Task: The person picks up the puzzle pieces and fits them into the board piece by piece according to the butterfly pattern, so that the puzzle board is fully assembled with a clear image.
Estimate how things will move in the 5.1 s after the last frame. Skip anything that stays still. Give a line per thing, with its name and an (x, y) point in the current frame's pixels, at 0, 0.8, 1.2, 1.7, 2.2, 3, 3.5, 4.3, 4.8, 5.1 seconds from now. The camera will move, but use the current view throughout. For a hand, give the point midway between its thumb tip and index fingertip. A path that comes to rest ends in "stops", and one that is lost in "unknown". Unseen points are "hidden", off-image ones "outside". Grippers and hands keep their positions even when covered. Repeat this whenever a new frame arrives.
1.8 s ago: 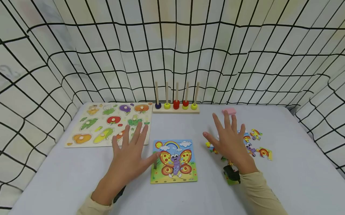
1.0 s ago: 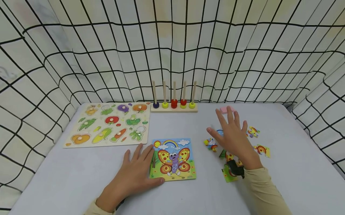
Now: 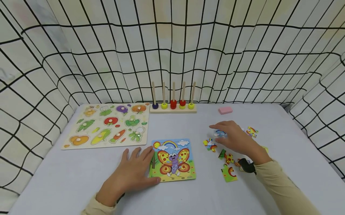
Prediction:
sun corner puzzle piece: (210, 145) (209, 144) (209, 143) (203, 145) (178, 145) (158, 146) stops
right hand: (206, 134) (202, 145) (201, 143) (196, 140) (173, 140) (155, 141) (153, 144) (154, 144) (152, 146) (152, 147)

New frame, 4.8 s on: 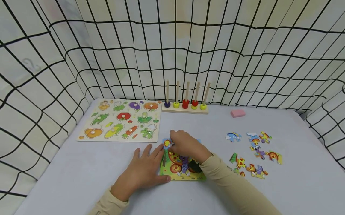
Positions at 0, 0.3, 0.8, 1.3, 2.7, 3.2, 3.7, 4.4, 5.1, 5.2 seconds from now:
rainbow puzzle piece: (233, 137) (233, 137) (233, 137) (233, 137) (228, 136) (198, 140) (182, 145) stops
right hand: (163, 144) (163, 145) (164, 146) (180, 140) (222, 132) (193, 136) (177, 141) (175, 143) (176, 142) (179, 140)

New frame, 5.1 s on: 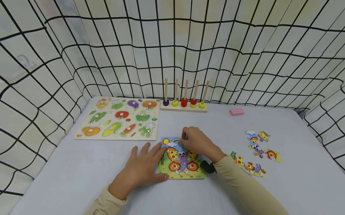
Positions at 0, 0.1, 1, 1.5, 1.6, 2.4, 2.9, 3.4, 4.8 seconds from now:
cloud corner puzzle piece: (251, 136) (251, 136) (251, 136) (252, 133) (251, 133) (243, 133) (220, 136) (203, 142) (193, 143)
right hand: (174, 141) (178, 139) (238, 133) (240, 135) (240, 134) (235, 129) (213, 132) (196, 136) (184, 141)

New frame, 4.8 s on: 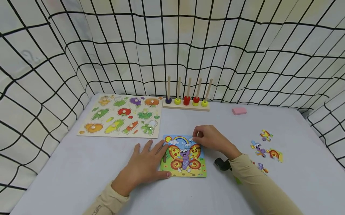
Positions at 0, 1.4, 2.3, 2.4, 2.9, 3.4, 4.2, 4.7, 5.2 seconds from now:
tree and wing puzzle piece: (238, 158) (238, 158) (238, 158) (238, 158) (236, 157) (235, 154) (215, 149) (195, 150) (173, 151)
right hand: (186, 139) (223, 134) (240, 147) (237, 149) (228, 156) (225, 151) (204, 146) (186, 150) (173, 148)

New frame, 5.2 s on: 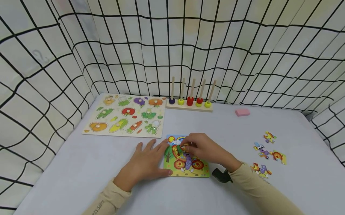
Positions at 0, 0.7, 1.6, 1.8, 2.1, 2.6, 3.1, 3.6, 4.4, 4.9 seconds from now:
right hand: (176, 148) (171, 147) (170, 149) (169, 149) (169, 150) (170, 150) (180, 148) (205, 146) (240, 146) (252, 150)

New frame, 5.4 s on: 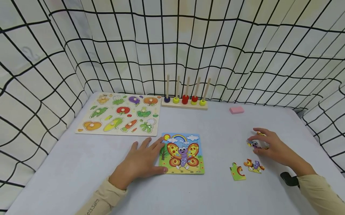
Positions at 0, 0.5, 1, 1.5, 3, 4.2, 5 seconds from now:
butterfly face puzzle piece: (255, 145) (255, 144) (256, 144) (256, 146) (199, 149) (182, 153) (181, 153)
right hand: (242, 146) (242, 148) (243, 146) (248, 143) (193, 143) (176, 145) (175, 146)

